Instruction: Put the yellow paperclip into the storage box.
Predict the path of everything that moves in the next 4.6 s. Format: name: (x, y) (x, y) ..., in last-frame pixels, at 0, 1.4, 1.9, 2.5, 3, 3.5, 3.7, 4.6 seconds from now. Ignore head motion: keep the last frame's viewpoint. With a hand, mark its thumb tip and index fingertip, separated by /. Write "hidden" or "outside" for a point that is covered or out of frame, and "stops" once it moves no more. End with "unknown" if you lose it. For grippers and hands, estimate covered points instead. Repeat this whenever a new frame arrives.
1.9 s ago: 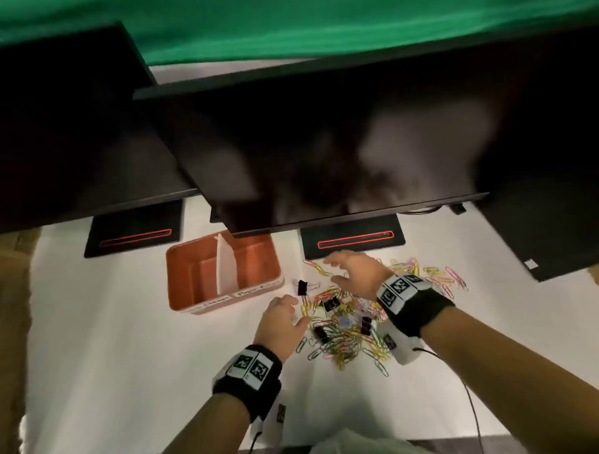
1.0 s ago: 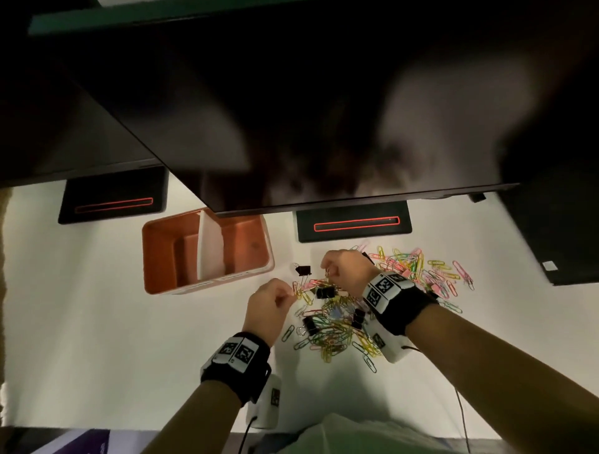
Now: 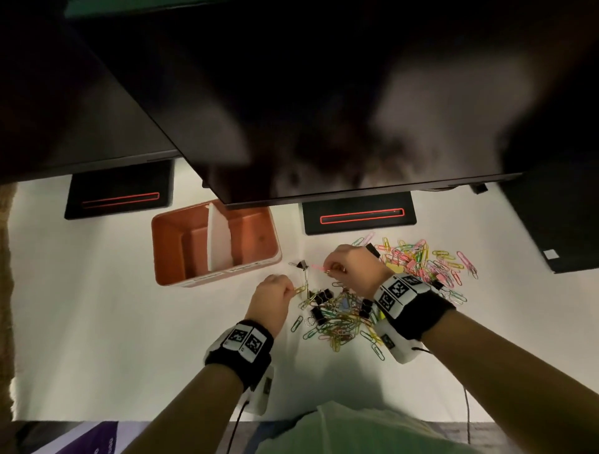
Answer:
pink paperclip: (317, 269) (243, 229) stops
green paperclip: hidden hidden hidden hidden hidden (313, 243) (258, 221) hidden
pale paperclip: hidden hidden hidden (301, 319) (303, 321) (281, 281) (239, 233) hidden
left hand: (292, 290)/(291, 292) (297, 298)/(301, 296) (290, 299)/(296, 298) (294, 321)/(298, 321) (292, 316)/(296, 319) (276, 288)/(276, 289) (240, 241)/(236, 235) (312, 278)/(318, 271)
right hand: (329, 269)/(324, 267) (345, 281)/(335, 279) (354, 248)/(349, 250) (352, 266)/(341, 269) (344, 277)/(342, 276) (317, 244)/(313, 240) (262, 225)/(257, 217) (349, 284)/(352, 282)

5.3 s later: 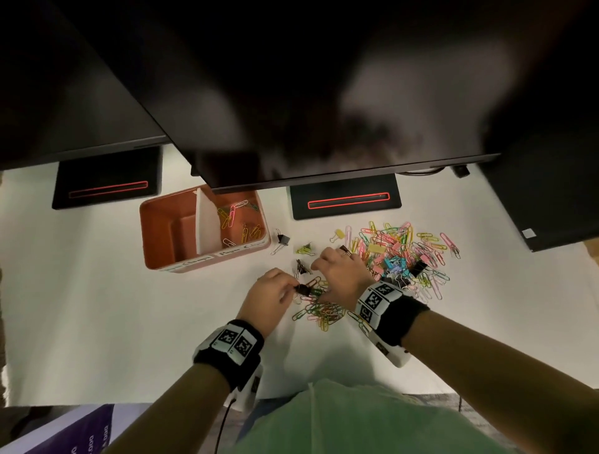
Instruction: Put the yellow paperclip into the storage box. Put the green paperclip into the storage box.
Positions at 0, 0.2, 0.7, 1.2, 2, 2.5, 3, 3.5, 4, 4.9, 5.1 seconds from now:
black binder clip: (303, 290) (295, 275) stops
green and pink paperclip bunch: hidden hidden hidden hidden hidden hidden (315, 286) (315, 283) (310, 287) (318, 272) (311, 258)
yellow and pink paperclip bunch: hidden hidden hidden hidden hidden hidden hidden hidden hidden (317, 308) (304, 306)
left hand: (292, 291)/(298, 285) (284, 289)/(289, 278) (326, 322)/(320, 284) (310, 300)/(314, 292) (251, 257)/(246, 236) (306, 314)/(307, 292) (299, 306)/(300, 308) (313, 316)/(317, 301) (314, 305)/(313, 307) (310, 305)/(308, 303) (295, 306)/(295, 307)
right hand: (317, 298)/(314, 266) (324, 288)/(317, 267) (329, 282)/(326, 281) (333, 263)/(329, 257) (266, 228)/(260, 218) (313, 295)/(308, 262) (323, 284)/(319, 282) (317, 284)/(310, 270) (316, 288)/(313, 280) (323, 267)/(318, 266) (317, 255)/(313, 253)

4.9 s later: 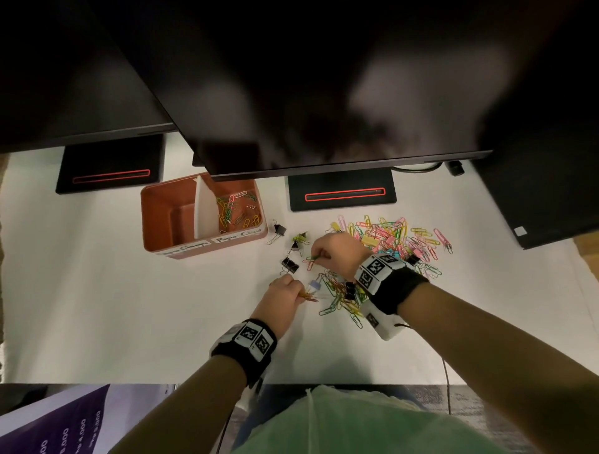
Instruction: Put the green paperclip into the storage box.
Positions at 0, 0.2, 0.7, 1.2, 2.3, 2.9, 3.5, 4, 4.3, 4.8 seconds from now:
green and pink paperclip bunch: (312, 261) (306, 246) (228, 200) hidden hidden hidden hidden hidden hidden hidden
yellow and pink paperclip bunch: (310, 298) (297, 294) (218, 210) hidden hidden hidden hidden hidden hidden hidden
yellow paperclip bunch: hidden hidden hidden hidden hidden (322, 272) (321, 276) (234, 197) hidden hidden
left hand: (303, 295)/(301, 292) (289, 294)/(288, 294) (222, 217)/(219, 209) (310, 296)/(313, 279) (323, 280)/(324, 276) (313, 273)/(317, 269) (314, 271)/(317, 269) (230, 207)/(229, 203) (225, 210)/(226, 195) (323, 298)/(309, 279)
right hand: (317, 256)/(313, 256) (312, 243)/(308, 242) (230, 209)/(230, 193) (337, 280)/(337, 269) (336, 305)/(338, 272) (350, 270)/(343, 272) (348, 276)/(341, 275) (264, 207)/(261, 204) (252, 205)/(246, 194) (349, 325)/(345, 281)

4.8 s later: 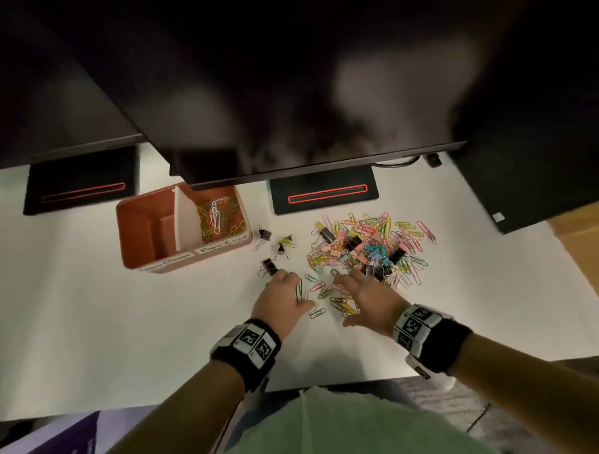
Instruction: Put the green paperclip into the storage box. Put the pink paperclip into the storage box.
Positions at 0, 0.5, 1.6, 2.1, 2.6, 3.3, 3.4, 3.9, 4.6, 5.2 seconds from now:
white paperclip bunch: hidden hidden hidden (268, 255) (204, 209) hidden hidden hidden hidden hidden
left hand: (314, 300)/(299, 282) (319, 296)/(313, 279) (309, 283)/(313, 279) (272, 260)/(273, 258) (206, 217)/(201, 198) (283, 290)/(286, 292) (282, 291)/(284, 293) (318, 299)/(313, 300) (304, 292)/(309, 289) (325, 285)/(326, 276)
right hand: (343, 325)/(335, 281) (333, 287)/(326, 267) (335, 270)/(332, 266) (305, 242)/(304, 234) (212, 197)/(209, 195) (325, 264)/(316, 252) (328, 265)/(325, 261) (337, 251)/(334, 250) (341, 267)/(330, 259) (337, 265)/(335, 264)

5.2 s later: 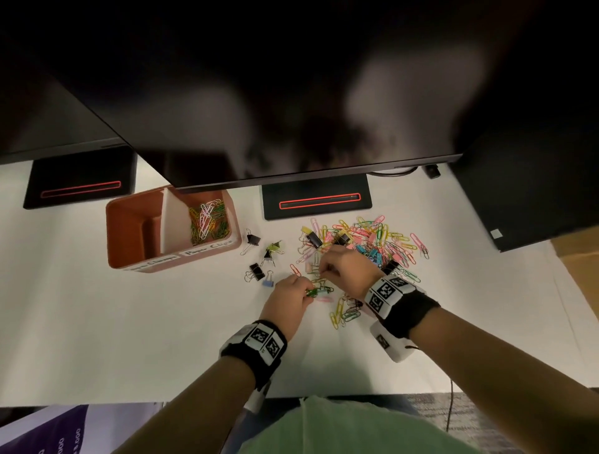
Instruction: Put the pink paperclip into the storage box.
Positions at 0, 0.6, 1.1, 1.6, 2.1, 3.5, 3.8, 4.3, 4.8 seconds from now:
green paperclip bunch: (315, 292) (296, 292) (195, 209) hidden hidden hidden hidden hidden hidden
large black binder clip: (314, 240) (314, 240) (314, 240) (314, 240) (307, 255) (288, 238) stops
yellow paperclip: hidden hidden hidden hidden hidden (322, 250) (320, 256) (321, 250) (322, 234)
left hand: (310, 295)/(312, 285) (293, 295)/(291, 293) (198, 220)/(194, 215) (287, 267)/(292, 249) (305, 282)/(308, 270) (298, 267)/(306, 250) (299, 263)/(302, 259) (299, 266)/(297, 270) (295, 269)/(302, 266)
right hand: (323, 275)/(321, 274) (325, 260)/(324, 254) (203, 216)/(206, 212) (330, 233)/(325, 226) (335, 263)/(331, 260) (330, 257)/(321, 243) (326, 256)/(322, 253) (321, 249)/(321, 249) (324, 234)/(323, 229)

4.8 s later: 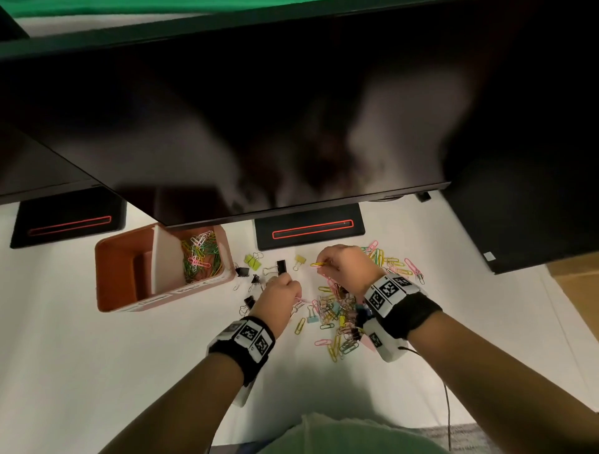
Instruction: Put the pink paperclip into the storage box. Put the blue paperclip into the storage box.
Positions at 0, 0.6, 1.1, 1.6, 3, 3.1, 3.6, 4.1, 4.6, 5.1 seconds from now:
yellow paperclip: (316, 265) (205, 241) hidden hidden hidden hidden hidden hidden hidden hidden
light pink paperclip: (299, 302) (175, 240) hidden hidden hidden hidden hidden hidden hidden hidden
left hand: (290, 300)/(298, 296) (175, 248)/(171, 249) (231, 306)/(239, 294) (269, 318)/(285, 303) (288, 302)/(284, 302) (287, 302)/(286, 302) (287, 305)/(291, 304) (304, 328)/(301, 317) (297, 321)/(301, 319) (322, 345)/(322, 336)
right hand: (318, 266)/(317, 260) (208, 243)/(208, 239) (254, 261)/(253, 261) (328, 295)/(322, 286) (326, 279)/(319, 271) (325, 284)/(321, 278) (324, 284)/(319, 282) (317, 306)/(317, 303) stops

